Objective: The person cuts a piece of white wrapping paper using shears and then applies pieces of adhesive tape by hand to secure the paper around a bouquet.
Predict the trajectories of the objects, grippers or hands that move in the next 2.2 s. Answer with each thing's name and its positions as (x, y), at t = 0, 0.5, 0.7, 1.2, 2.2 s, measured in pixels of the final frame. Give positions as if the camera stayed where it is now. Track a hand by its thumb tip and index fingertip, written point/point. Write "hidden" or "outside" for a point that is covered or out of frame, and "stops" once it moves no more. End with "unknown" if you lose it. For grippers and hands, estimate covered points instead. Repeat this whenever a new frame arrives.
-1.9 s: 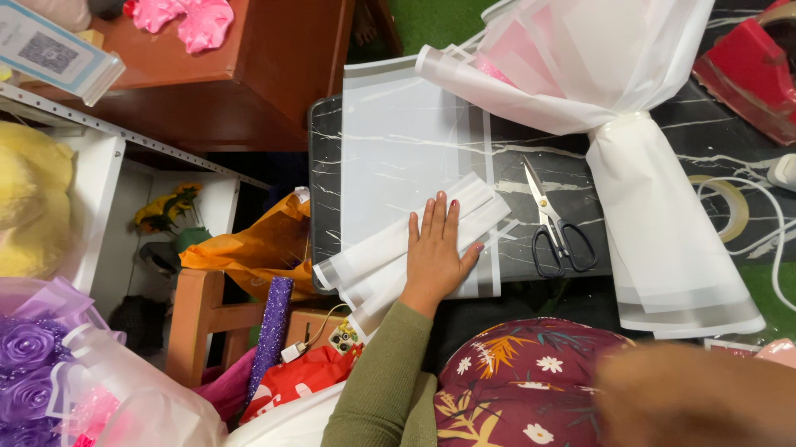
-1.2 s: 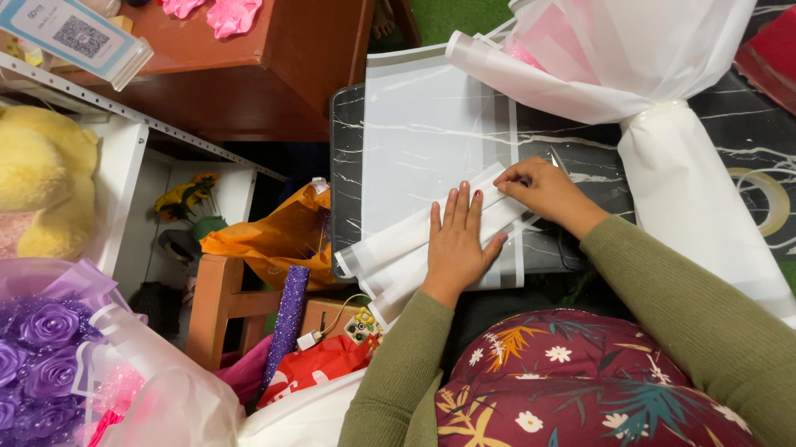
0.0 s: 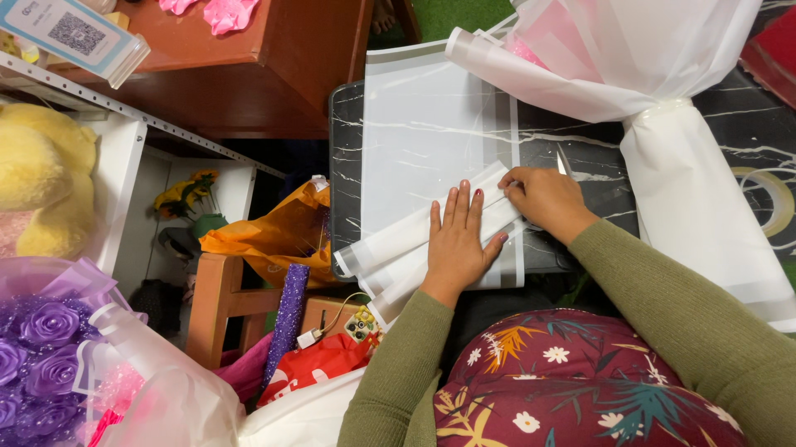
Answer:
black-handled scissors: (565, 171) (568, 187) (569, 170) stops

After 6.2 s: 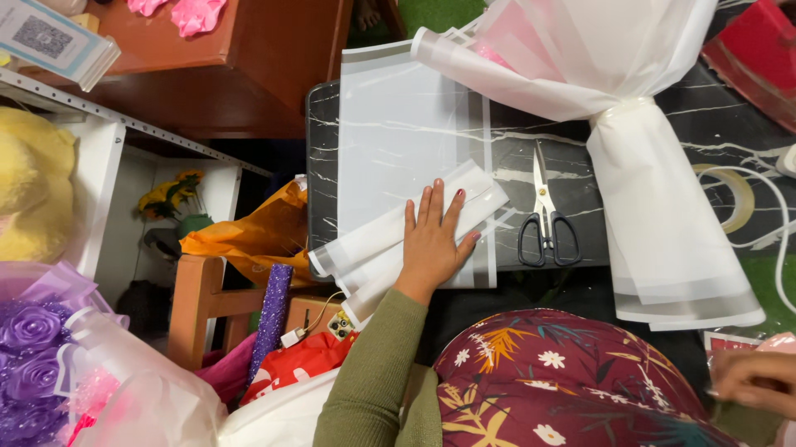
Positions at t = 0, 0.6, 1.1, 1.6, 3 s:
right hand: (714, 388)/(691, 397) (477, 194)/(472, 188) (479, 191)/(476, 180) (483, 198)/(482, 180) (506, 220)/(488, 208)

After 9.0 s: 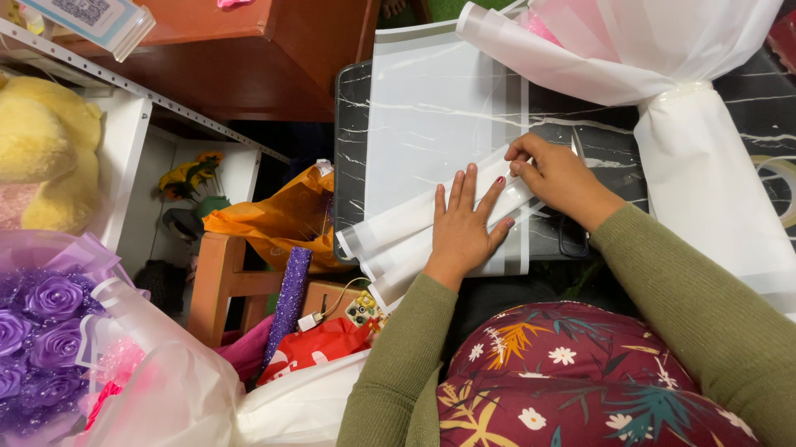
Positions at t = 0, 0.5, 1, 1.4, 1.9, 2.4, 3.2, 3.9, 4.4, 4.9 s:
right hand: (516, 165)/(514, 159) (527, 176)/(530, 171) (530, 172)/(527, 174) (530, 171)/(521, 162) (510, 216)/(517, 168) (525, 192)/(528, 155) (532, 166)/(525, 152) (528, 164)/(514, 145) (540, 175)/(507, 147) (523, 170)/(509, 174)

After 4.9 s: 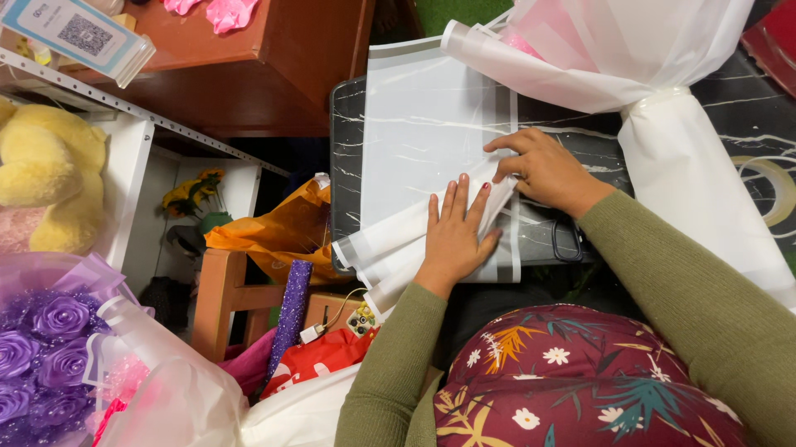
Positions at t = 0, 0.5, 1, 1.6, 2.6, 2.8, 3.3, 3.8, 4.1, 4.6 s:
folded white wrapping paper: (427, 238) (418, 222) (449, 289) (438, 264) (441, 229) (441, 228) (441, 227) (438, 230) (435, 230) (441, 225)
left hand: (498, 231)/(488, 186) (459, 222)/(476, 185) (445, 248)/(467, 265) (407, 200)/(418, 189) (497, 251)/(491, 209) (491, 248)/(488, 206) (492, 249)/(487, 207) (490, 248)/(485, 206) (473, 212)/(476, 183) (495, 223)/(479, 177)
right hand: (512, 177)/(499, 181) (494, 178)/(492, 176) (502, 222)/(488, 203) (485, 180)/(465, 168) (498, 167)/(482, 163) (499, 166)/(482, 163) (499, 162)/(488, 150) (467, 223)/(469, 178) (471, 225)/(470, 177) (481, 230)/(477, 163)

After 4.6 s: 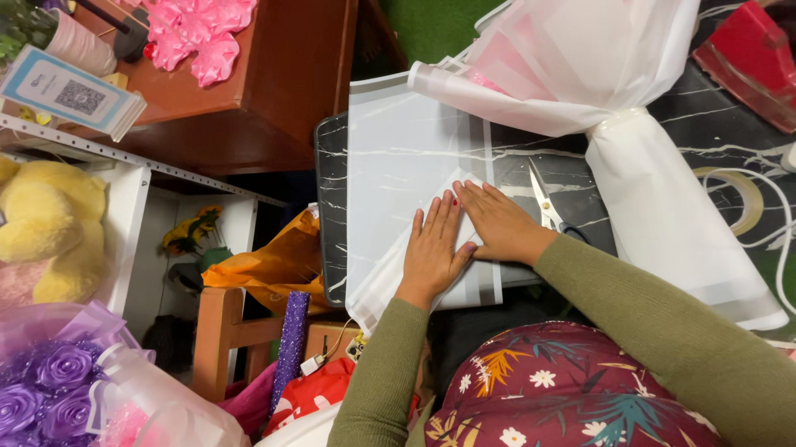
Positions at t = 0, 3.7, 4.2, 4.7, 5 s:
black-handled scissors: (550, 214) (550, 214) (550, 214) (550, 214) (480, 264)

